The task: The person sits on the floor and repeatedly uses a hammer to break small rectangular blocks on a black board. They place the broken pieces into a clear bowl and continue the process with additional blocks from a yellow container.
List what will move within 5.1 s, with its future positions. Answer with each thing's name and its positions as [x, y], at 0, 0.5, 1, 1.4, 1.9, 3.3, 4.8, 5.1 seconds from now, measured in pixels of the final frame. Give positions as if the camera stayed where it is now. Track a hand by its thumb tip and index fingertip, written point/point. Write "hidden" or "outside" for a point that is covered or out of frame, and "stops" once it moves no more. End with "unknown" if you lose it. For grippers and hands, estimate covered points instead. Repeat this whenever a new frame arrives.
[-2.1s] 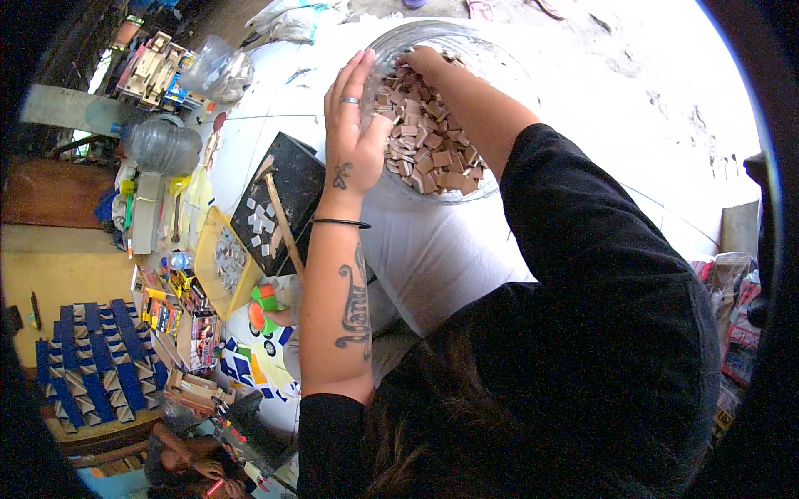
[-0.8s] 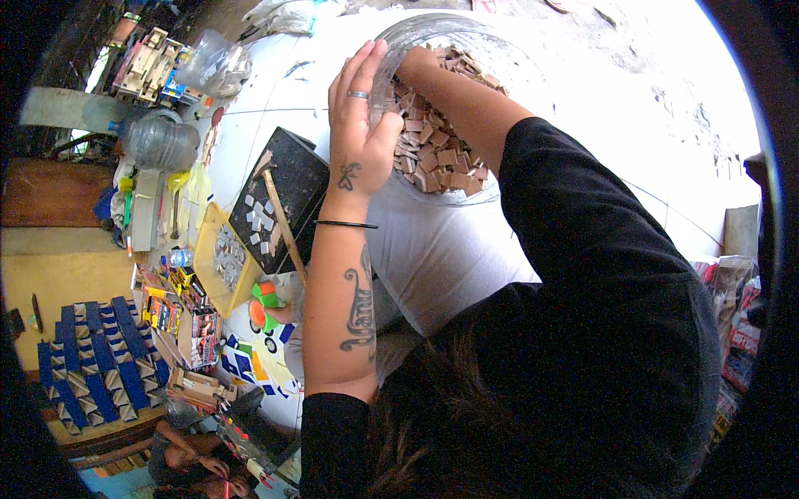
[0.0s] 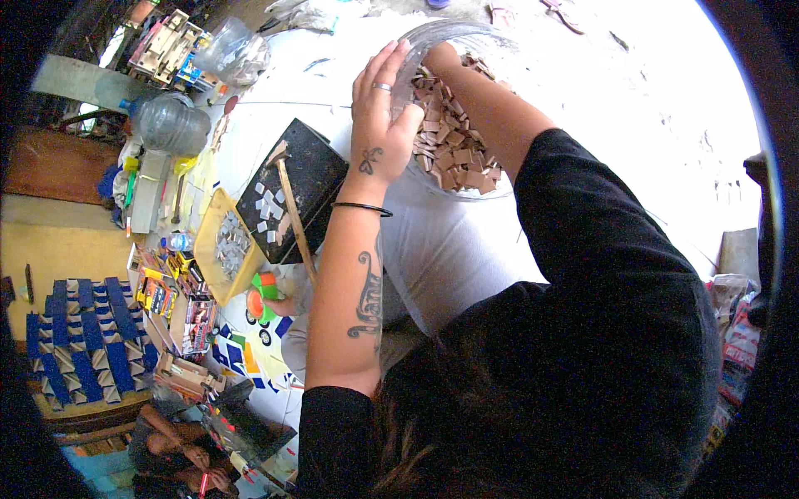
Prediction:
handful of small gray square blocks: hidden [429, 75] [428, 75] hidden hidden [468, 111] [445, 143] [457, 121]
right hand: [414, 55]/[421, 59] [425, 36]/[420, 53] [421, 44]/[410, 62] [391, 60]/[402, 79] [395, 108]/[397, 104] [441, 88]/[429, 95] [441, 154]/[438, 146] [436, 166]/[439, 156]

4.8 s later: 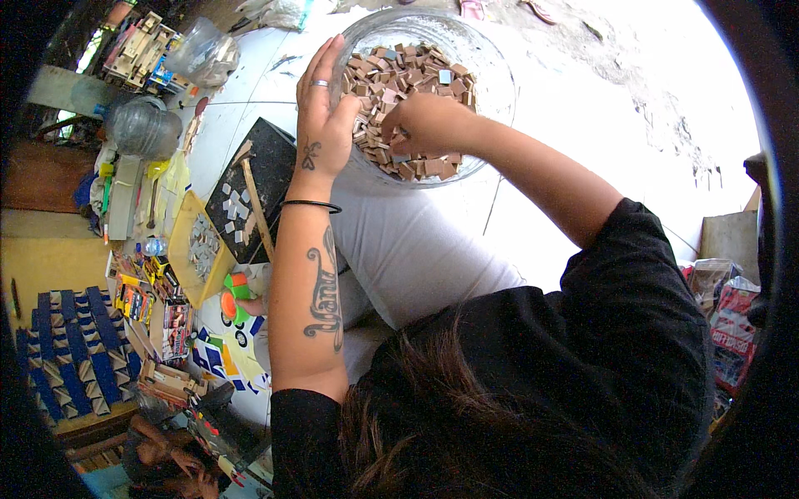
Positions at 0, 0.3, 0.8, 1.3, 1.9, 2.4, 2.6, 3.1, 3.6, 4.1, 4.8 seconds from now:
handful of small gray square blocks: [402, 135] [412, 112] [433, 68] [445, 78] [438, 77] [430, 76] [436, 55] hidden hidden hidden hidden
left hand: [350, 99]/[342, 40] [352, 98]/[344, 40] [355, 95]/[343, 41] [365, 92]/[350, 39] [375, 95]/[358, 37] [372, 94]/[353, 37] [368, 92]/[349, 37] [360, 87]/[343, 36] unknown
right hand: [398, 146]/[395, 139] [395, 158]/[398, 148] [405, 30]/[396, 41] [414, 133]/[413, 111] [424, 124]/[427, 109] [412, 43]/[396, 59] [413, 19]/[406, 36] [444, 70]/[438, 63] [444, 83]/[449, 75] [392, 27]/[388, 38] [391, 61]/[394, 55]

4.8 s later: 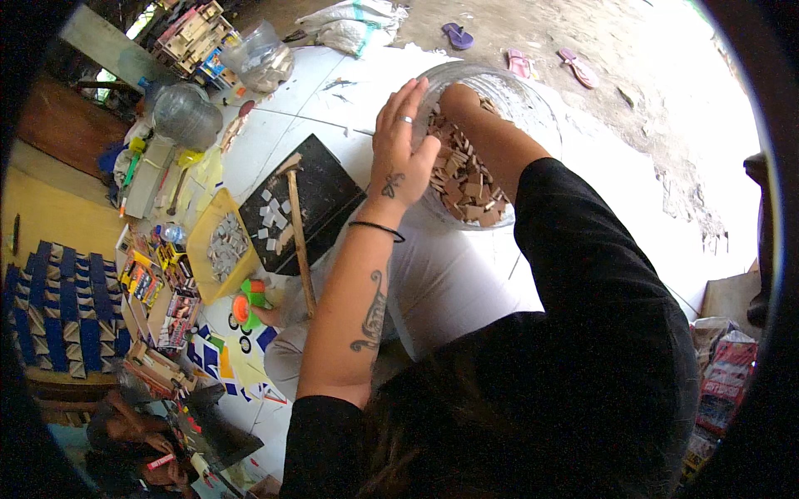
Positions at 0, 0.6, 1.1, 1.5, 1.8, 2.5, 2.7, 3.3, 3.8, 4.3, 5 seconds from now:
large clear plastic jug: [487, 145] [473, 126] [436, 88] [413, 87] [418, 82] stops
wooden-handled hammer: [298, 231] [298, 231] [298, 231] [298, 231] [298, 231] [319, 209] [315, 207] [338, 165] [305, 175] stops
handful of small gray square blocks: hidden hidden [584, 157] [505, 192] [346, 193] [277, 207] stops
small gray square block: hidden hidden [271, 245] [271, 245] [271, 245] [271, 245] [271, 245] [276, 242] [280, 239] [292, 221] [294, 225]
thin small stick: hidden hidden hidden hidden hidden hidden hidden hidden hidden [306, 180] [299, 218]
left hand: [427, 137]/[424, 81] [422, 94]/[408, 58] [384, 67]/[362, 51] [359, 55]/[344, 59] [316, 230]/[291, 221] [354, 242]/[341, 237] [354, 236]/[341, 232] [298, 249]/[286, 240] [291, 241]/[283, 237] [300, 222]/[295, 222] [304, 224]/[298, 225]
right hand: [444, 105]/[447, 100] [458, 122]/[458, 117] [573, 123]/[554, 111] [483, 163]/[464, 162] [320, 185]/[321, 183] [257, 187]/[274, 177] [296, 190]/[313, 165] [368, 168]/[366, 157] [306, 187]/[310, 184] [303, 180]/[306, 180] [298, 214]/[300, 209]

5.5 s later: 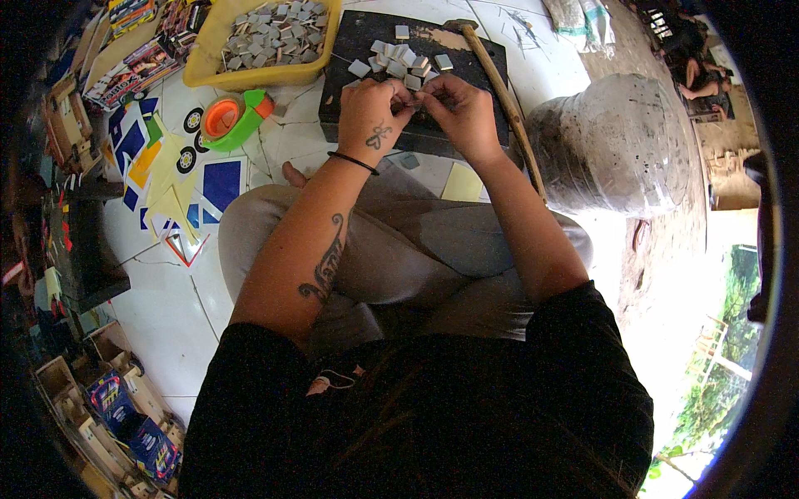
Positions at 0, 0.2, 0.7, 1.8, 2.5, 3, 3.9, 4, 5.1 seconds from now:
wooden-handled hammer: [504, 99] [504, 99] [516, 97] [498, 162] [537, 128] [517, 162] stops
small gray square block: [359, 77] [359, 77] [359, 77] [359, 77] [359, 77] [359, 77] [420, 104] [418, 107] [420, 96]
thin small stick: hidden hidden hidden hidden hidden hidden [458, 95] [453, 99] [423, 91]
left hand: [412, 106]/[406, 103] [415, 103]/[409, 99] [421, 101]/[413, 98] [420, 99]/[412, 101] [420, 102]/[414, 96] [337, 39]/[311, 23] [416, 111]/[411, 100] [416, 110]/[410, 100] [422, 101]/[414, 93]
right hand: [422, 96]/[427, 92] [421, 96]/[427, 91] [514, 118]/[529, 91] [531, 227]/[538, 188] [528, 181]/[537, 146] [475, 112]/[478, 82] [458, 86]/[459, 82] [459, 91]/[459, 87] [425, 96]/[435, 92]

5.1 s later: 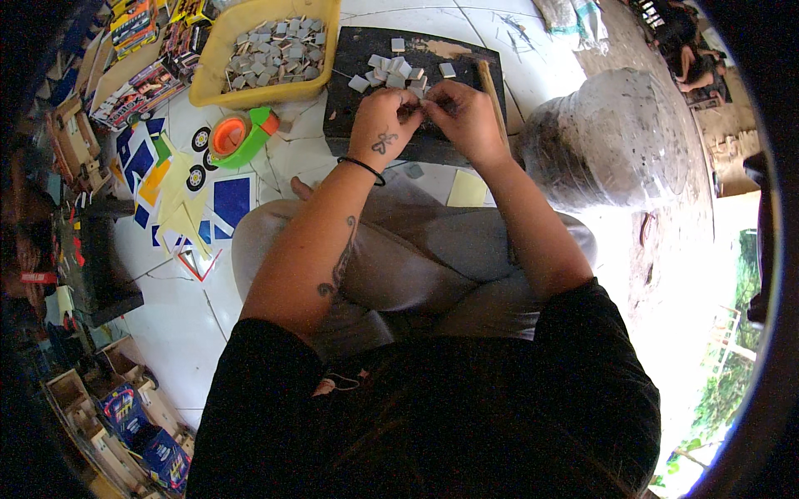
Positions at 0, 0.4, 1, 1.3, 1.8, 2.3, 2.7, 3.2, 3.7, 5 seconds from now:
wooden-handled hammer: [501, 140] [508, 139] [504, 166] [506, 162] [515, 159] [516, 144] [497, 155] stops
small gray square block: [358, 84] [358, 84] [358, 84] [358, 84] [358, 84] [358, 84] [358, 84] [356, 81] [419, 115] [419, 113]
thin small stick: hidden hidden hidden hidden hidden hidden hidden hidden [445, 102] [428, 108]
left hand: [421, 111]/[414, 105] [424, 108]/[416, 107] [422, 108]/[413, 110] [424, 108]/[416, 109] [422, 108]/[413, 109] [425, 110]/[418, 110] [316, 49]/[302, 47] [361, 85]/[349, 75] [421, 118]/[417, 106] [420, 120]/[413, 110]
right hand: [424, 106]/[433, 102] [501, 159]/[523, 131] [523, 222]/[529, 177] [527, 223]/[531, 178] [529, 216]/[535, 172] [518, 170]/[526, 130] [472, 133]/[476, 111] [464, 106]/[472, 107] [452, 99]/[450, 97] [434, 104]/[439, 100]

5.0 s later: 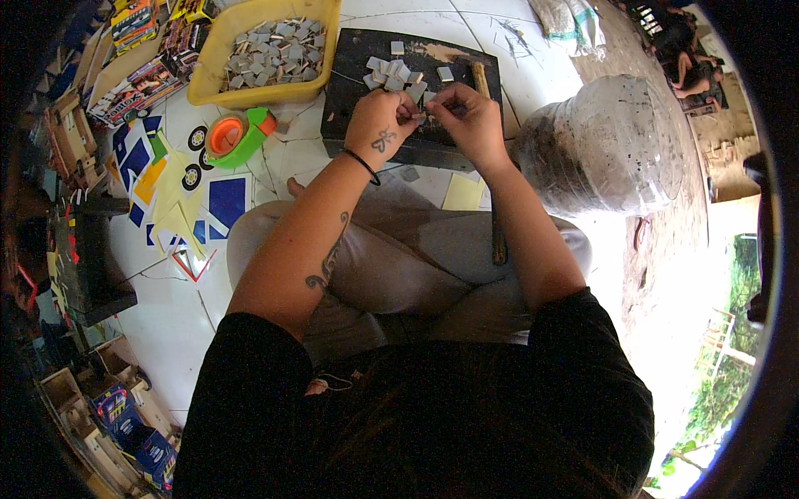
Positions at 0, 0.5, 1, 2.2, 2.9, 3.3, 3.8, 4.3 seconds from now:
wooden-handled hammer: [493, 158] [493, 158] [493, 158] [505, 168] [501, 172] [511, 165] [514, 167] [493, 180]
right hand: [432, 107]/[437, 103] [430, 109]/[435, 105] [431, 107]/[435, 104] [528, 225]/[530, 185] [526, 232]/[528, 186] [527, 232]/[527, 188] [514, 211]/[523, 164] [429, 123]/[426, 105]

